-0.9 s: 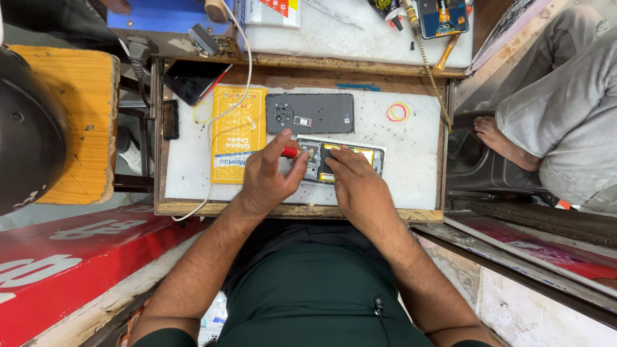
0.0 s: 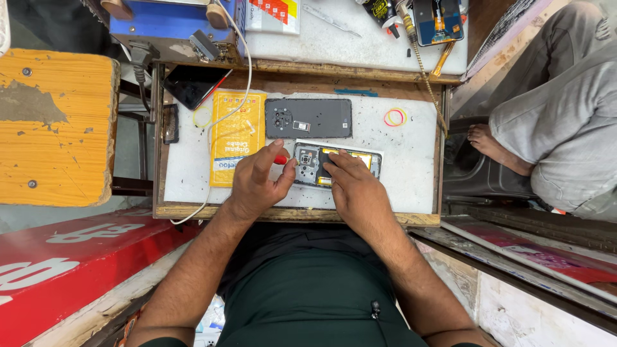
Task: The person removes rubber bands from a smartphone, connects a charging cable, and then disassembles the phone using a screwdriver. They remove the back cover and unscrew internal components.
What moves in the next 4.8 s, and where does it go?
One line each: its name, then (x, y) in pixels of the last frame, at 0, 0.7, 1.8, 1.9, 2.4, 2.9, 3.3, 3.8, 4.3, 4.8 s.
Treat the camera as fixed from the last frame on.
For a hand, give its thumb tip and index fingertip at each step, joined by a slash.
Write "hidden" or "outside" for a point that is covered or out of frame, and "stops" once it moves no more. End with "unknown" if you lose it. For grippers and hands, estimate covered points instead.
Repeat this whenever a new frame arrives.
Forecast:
red-handled screwdriver: (282, 160) (290, 155) hidden hidden hidden (279, 154) (275, 154) (278, 147) (307, 156) (305, 154)
left hand: (294, 160)/(278, 142) (305, 170)/(303, 151) (304, 166)/(326, 147) (308, 163)/(317, 143) (305, 161)/(315, 141) (287, 159)/(274, 132) (283, 159)/(270, 133) (287, 150)/(268, 122) (316, 159)/(299, 127) (314, 159)/(295, 125)
right hand: (336, 184)/(326, 165) (335, 183)/(326, 165) (331, 182)/(327, 163) (331, 181)/(327, 164) (335, 159)/(331, 147) (335, 117)/(333, 116) (320, 112)/(321, 109) (350, 136)/(352, 133) (333, 168)/(334, 160) (330, 170)/(333, 163)

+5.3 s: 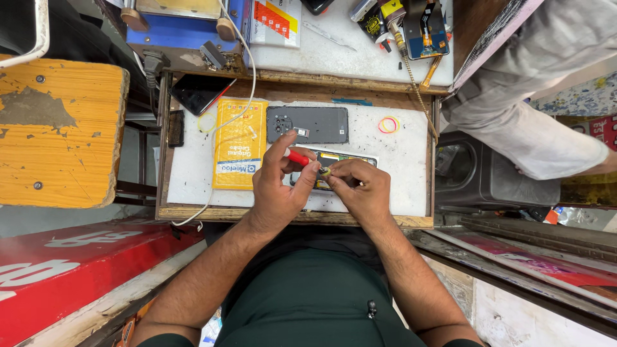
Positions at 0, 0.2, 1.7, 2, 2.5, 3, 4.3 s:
red-handled screwdriver: (304, 160) (312, 169) (276, 140) (276, 140) (287, 149) (290, 153) hidden
left hand: (315, 165)/(295, 132) (325, 172)/(310, 150) (292, 137)/(268, 114) (293, 140)/(267, 114) (303, 151)/(280, 126) (307, 156)/(286, 132) (312, 164)/(336, 146)

